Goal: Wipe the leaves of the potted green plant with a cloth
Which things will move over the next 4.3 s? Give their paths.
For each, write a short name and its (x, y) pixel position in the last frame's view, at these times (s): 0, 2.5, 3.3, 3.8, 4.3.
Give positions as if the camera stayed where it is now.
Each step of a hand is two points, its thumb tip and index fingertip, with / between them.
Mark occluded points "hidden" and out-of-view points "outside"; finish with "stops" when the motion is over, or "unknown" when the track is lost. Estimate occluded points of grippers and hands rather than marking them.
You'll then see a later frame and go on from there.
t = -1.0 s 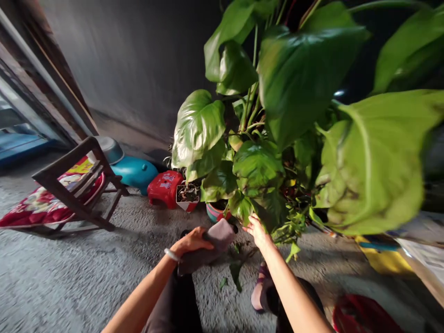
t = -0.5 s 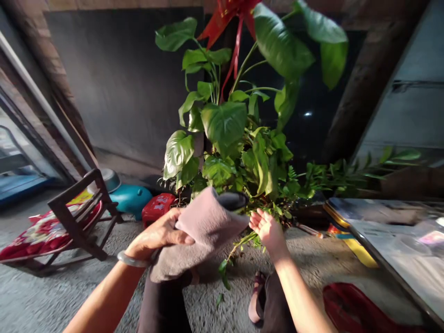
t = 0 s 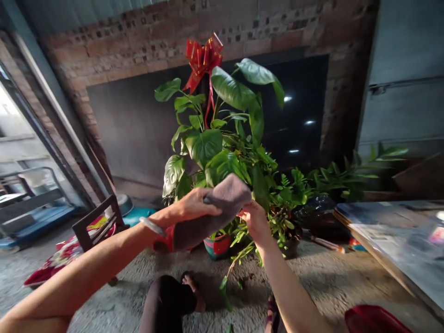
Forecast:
mauve-gray cleaning cloth: (214, 211) (267, 151) (254, 226) (251, 231) (229, 227)
left hand: (223, 212)/(220, 206) (271, 163)/(262, 156) (262, 225)/(256, 219) (258, 226)/(253, 221) (233, 223)/(229, 218)

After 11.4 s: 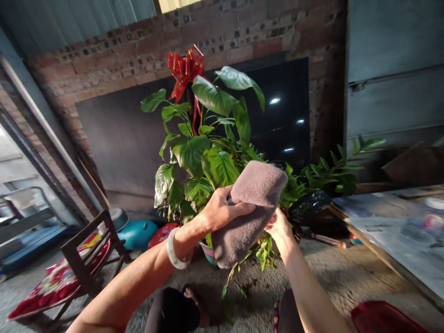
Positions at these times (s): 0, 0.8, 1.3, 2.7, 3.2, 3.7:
mauve-gray cleaning cloth: (248, 211) (256, 200) (248, 207) (245, 279) (247, 300) (246, 259)
left hand: (256, 210)/(248, 200) (260, 199)/(255, 194) (254, 202)/(250, 200) (251, 271)/(249, 263) (234, 269)/(246, 275) (239, 264)/(239, 269)
right hand: (272, 203)/(269, 209) (271, 214)/(276, 219) (266, 217)/(269, 220) (277, 258)/(277, 265) (244, 308)/(251, 285) (243, 254)/(252, 236)

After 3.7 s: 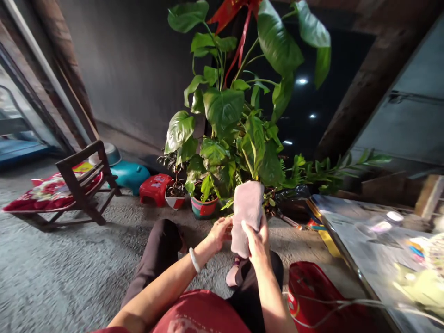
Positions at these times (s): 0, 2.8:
mauve-gray cleaning cloth: (247, 216) (255, 235)
right hand: (248, 211)/(255, 201) (265, 235)/(260, 225)

